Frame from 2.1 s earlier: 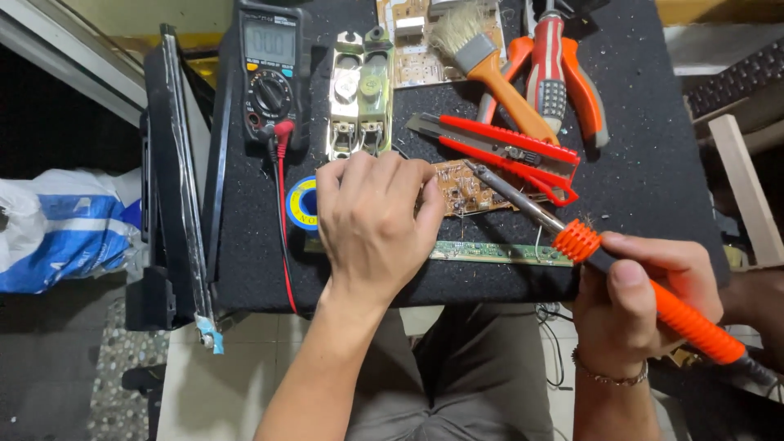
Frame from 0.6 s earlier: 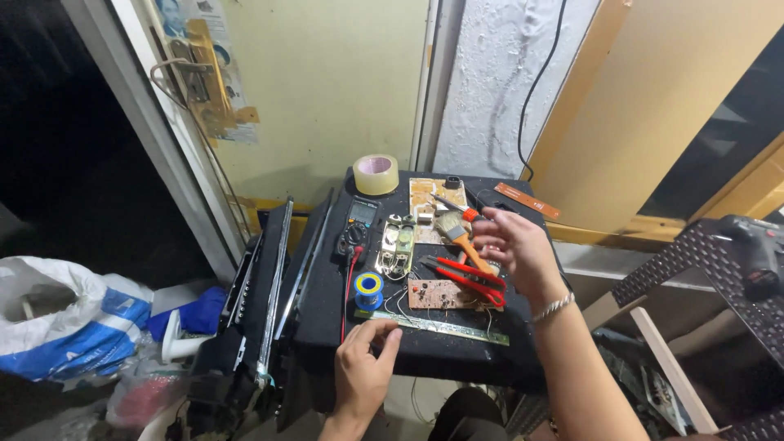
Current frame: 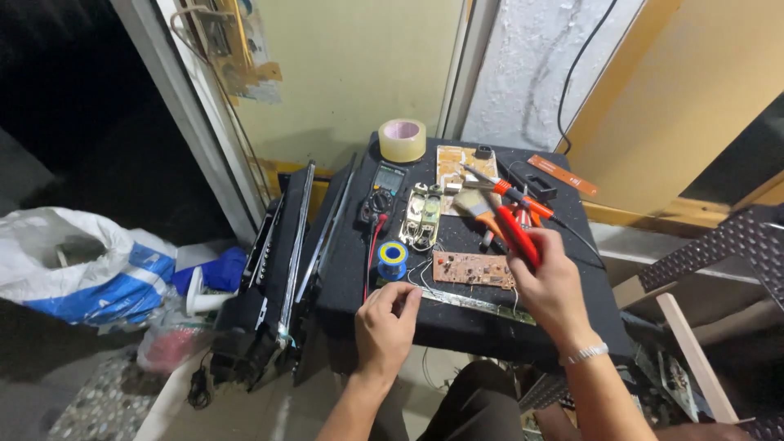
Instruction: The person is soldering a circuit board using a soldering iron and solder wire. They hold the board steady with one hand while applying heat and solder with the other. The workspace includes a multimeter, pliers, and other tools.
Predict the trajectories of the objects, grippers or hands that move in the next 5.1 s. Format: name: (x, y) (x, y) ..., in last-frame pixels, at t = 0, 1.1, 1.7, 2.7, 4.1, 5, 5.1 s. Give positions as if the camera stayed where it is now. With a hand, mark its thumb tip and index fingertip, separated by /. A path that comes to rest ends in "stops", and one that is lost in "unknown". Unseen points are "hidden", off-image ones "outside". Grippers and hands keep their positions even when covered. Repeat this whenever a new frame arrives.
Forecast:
red utility knife: (514, 233) (470, 348) (488, 348) (570, 386) (558, 385) stops
short thin wire: hidden (436, 309) hidden (459, 325) stops
left hand: (418, 292)/(414, 296) (439, 318)/(436, 325) (434, 315)/(431, 314) (453, 330)/(450, 331) (448, 327)/(445, 331) stops
right hand: (512, 257)/(525, 238) (482, 365)/(464, 321) (484, 360)/(474, 317) (484, 327)/(485, 324) (470, 320)/(478, 330) (471, 322)/(480, 330) (471, 325)/(473, 324)

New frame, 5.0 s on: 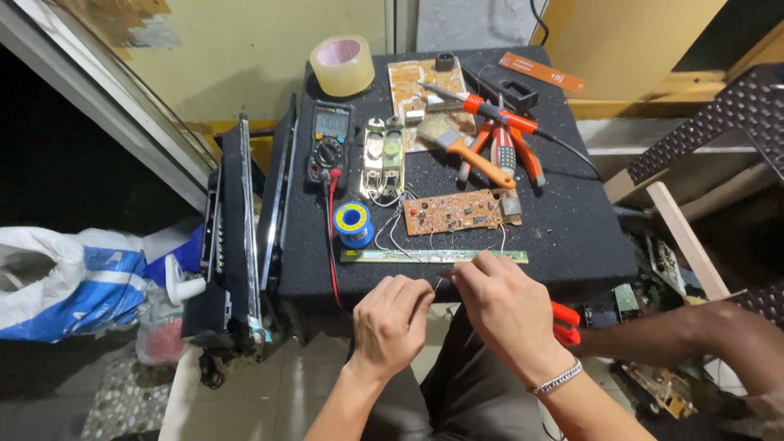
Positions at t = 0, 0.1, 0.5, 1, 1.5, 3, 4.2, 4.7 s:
orange soldering iron: (484, 108) (484, 108) (484, 108) (484, 108) (528, 92) (474, 241) (470, 241) (467, 242)
red utility knife: (562, 322) (564, 318) (476, 200) stops
short thin wire: (439, 282) (435, 283) (404, 268) (368, 251) hidden (375, 227) stops
left hand: (429, 293)/(427, 295) (425, 291)/(425, 295) (387, 267)/(386, 272) (370, 256)/(369, 263) (368, 243)/(368, 252) (373, 232)/(369, 235) stops
right hand: (455, 275)/(467, 281) (455, 279)/(459, 276) (466, 177)/(468, 172) (539, 115)/(496, 121) (563, 102)/(557, 116) (494, 253)/(485, 238) (489, 255)/(479, 239) (485, 256)/(477, 239)

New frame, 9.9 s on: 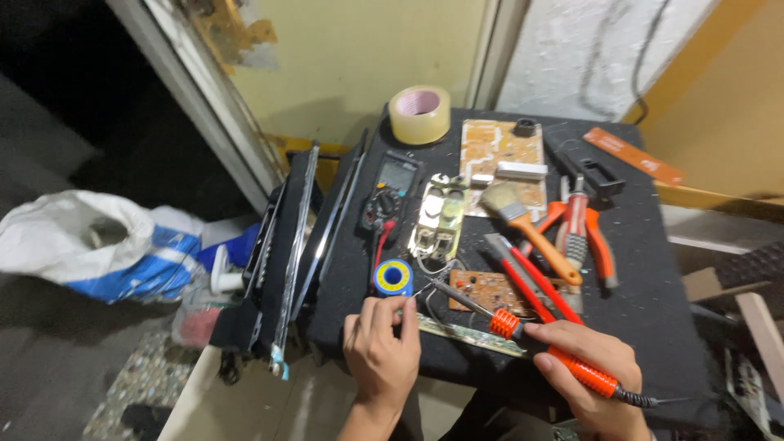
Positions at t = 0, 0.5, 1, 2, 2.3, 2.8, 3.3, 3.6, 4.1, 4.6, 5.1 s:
orange soldering iron: (522, 333) (622, 379) (603, 359) (584, 358) (585, 357) (584, 358) (584, 358) (589, 360) (584, 359) (588, 365) (596, 363)
left hand: (408, 300)/(407, 305) (481, 312)/(473, 312) (499, 294)/(494, 286) (498, 287)/(492, 289) stops
right hand: (538, 356)/(533, 333) (654, 408)/(639, 370) (628, 383)/(620, 358) (608, 382)/(603, 357) (606, 381)/(602, 358) (605, 381)/(599, 358) (604, 380)/(598, 357) (612, 383)/(607, 360) (604, 381)/(599, 360) (610, 389)/(604, 366) (619, 388)/(615, 362)

